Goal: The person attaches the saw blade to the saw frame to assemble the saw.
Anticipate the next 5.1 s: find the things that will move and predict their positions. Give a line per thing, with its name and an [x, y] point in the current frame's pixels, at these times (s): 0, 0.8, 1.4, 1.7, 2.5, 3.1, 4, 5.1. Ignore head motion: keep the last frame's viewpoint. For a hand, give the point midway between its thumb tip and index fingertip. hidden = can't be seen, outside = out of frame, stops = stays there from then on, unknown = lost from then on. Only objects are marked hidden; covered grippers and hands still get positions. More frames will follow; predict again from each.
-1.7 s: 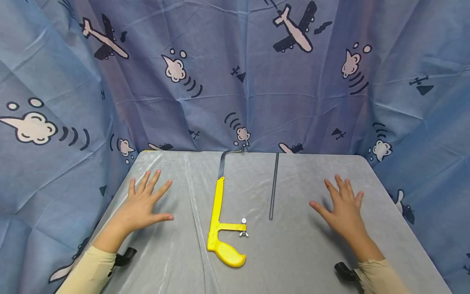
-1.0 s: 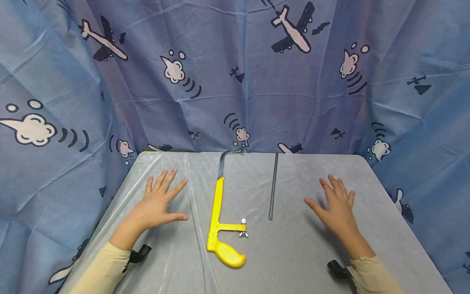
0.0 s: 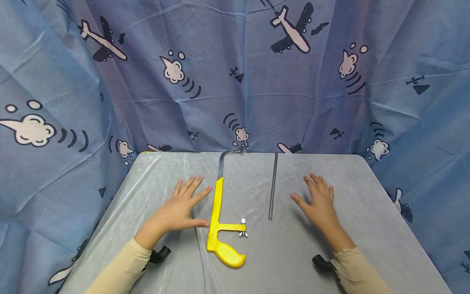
left hand: [218, 205] [234, 215] [240, 220] [241, 221] [244, 228] stops
right hand: [305, 186] [298, 189] [294, 188] [293, 188] [287, 186] [282, 186] [282, 187] [278, 187]

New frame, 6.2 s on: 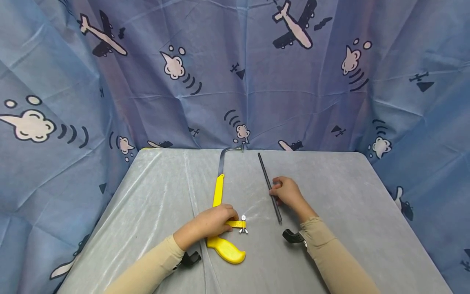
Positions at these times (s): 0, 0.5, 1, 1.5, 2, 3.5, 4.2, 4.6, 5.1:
thin metal saw blade: [269, 187] [271, 188] [264, 186] [253, 182] [248, 182] [243, 182] stops
right hand: [279, 186] [279, 187] [272, 186] [261, 183] [256, 182] [250, 183] stops

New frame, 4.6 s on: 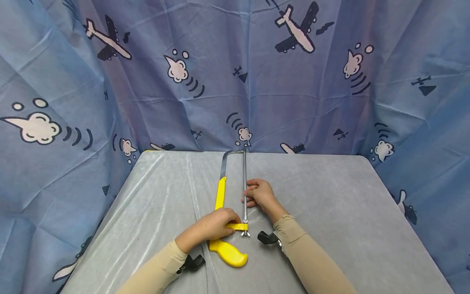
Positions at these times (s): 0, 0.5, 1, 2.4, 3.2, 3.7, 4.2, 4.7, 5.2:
right hand: [253, 187] [253, 188] [256, 193] [257, 226] [256, 233] stops

